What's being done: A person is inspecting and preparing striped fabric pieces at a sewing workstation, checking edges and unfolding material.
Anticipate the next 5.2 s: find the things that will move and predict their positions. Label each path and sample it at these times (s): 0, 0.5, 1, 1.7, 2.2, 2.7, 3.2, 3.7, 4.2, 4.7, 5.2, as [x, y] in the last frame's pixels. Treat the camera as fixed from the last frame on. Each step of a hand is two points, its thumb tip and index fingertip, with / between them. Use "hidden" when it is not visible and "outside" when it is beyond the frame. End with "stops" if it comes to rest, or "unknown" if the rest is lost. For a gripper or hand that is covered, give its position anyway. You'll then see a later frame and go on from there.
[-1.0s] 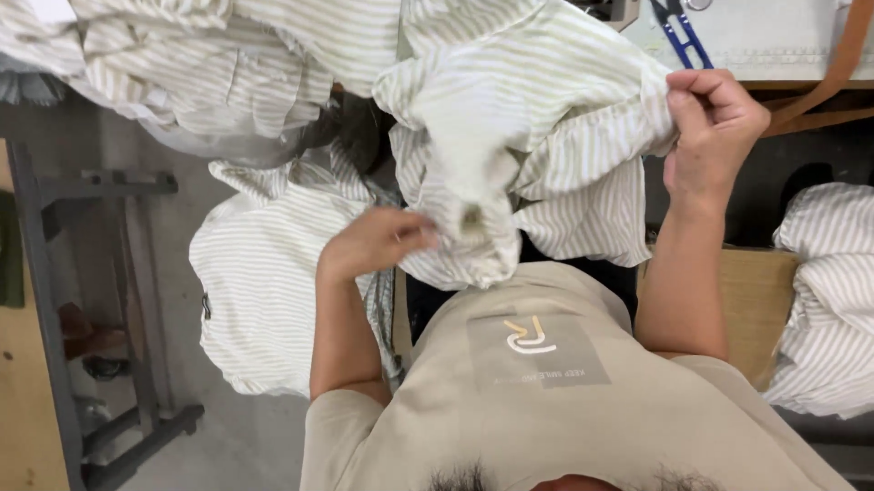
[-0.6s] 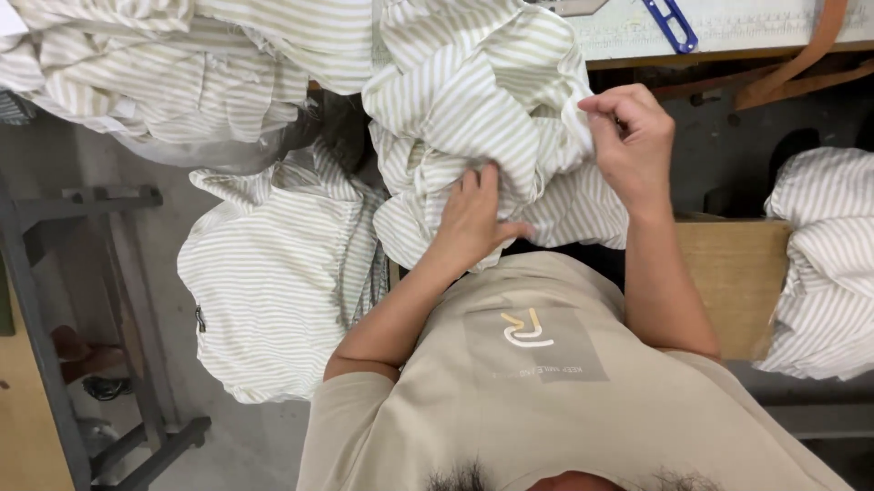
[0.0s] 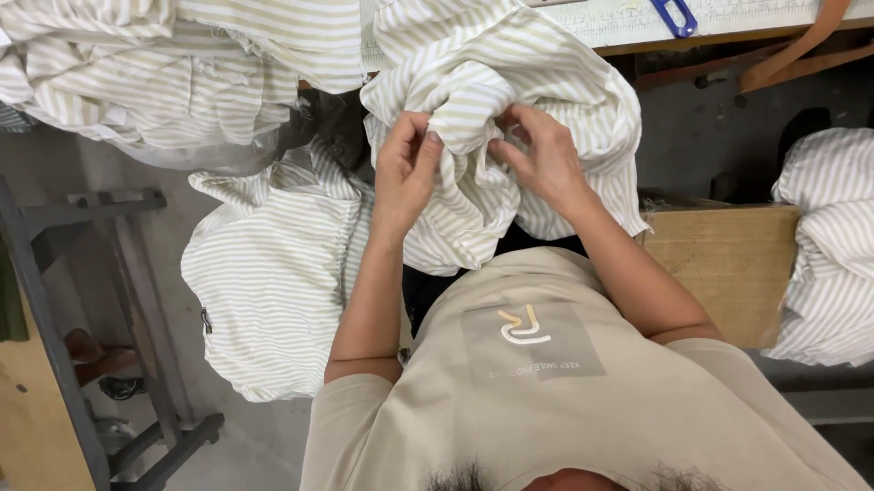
beige and white striped garment: [498, 136] [501, 127] [505, 144] [502, 133] [520, 153] [511, 171] [507, 168] [507, 167] [507, 160] [473, 157] [440, 153]
left hand: [430, 130]/[441, 136] [414, 121]/[404, 123] [472, 137]/[482, 119] [501, 146]/[504, 119] [465, 131]/[479, 97] [502, 123]/[494, 71] [500, 130]/[503, 90] [505, 142]/[500, 94] [494, 142]/[486, 101] [473, 168]/[472, 148] [368, 199]/[369, 184]
right hand: [487, 144]/[501, 118] [470, 122]/[465, 121] [422, 288]/[418, 289] [454, 279]/[447, 284] [668, 54]/[664, 59] [514, 109]/[522, 121] [532, 102]/[530, 117] [536, 105]/[533, 117] [588, 98]/[594, 99] [407, 298]/[375, 292] [504, 70]/[494, 71]

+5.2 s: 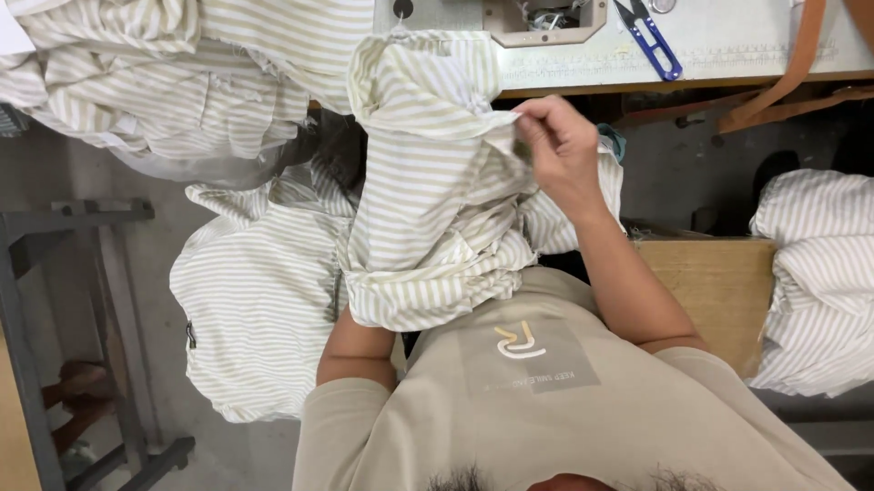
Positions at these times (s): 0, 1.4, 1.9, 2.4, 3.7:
beige and white striped garment: [451, 184] [490, 189] [487, 195] [492, 194] [497, 201]
left hand: [375, 225]/[377, 210] [492, 151]/[500, 152] [486, 153]/[490, 151] [488, 154]/[487, 152] [493, 149]/[489, 148]
right hand: [518, 114]/[509, 114] [544, 155]/[548, 161] [556, 140]/[555, 147] [564, 144]/[564, 148] [639, 54]/[646, 64]

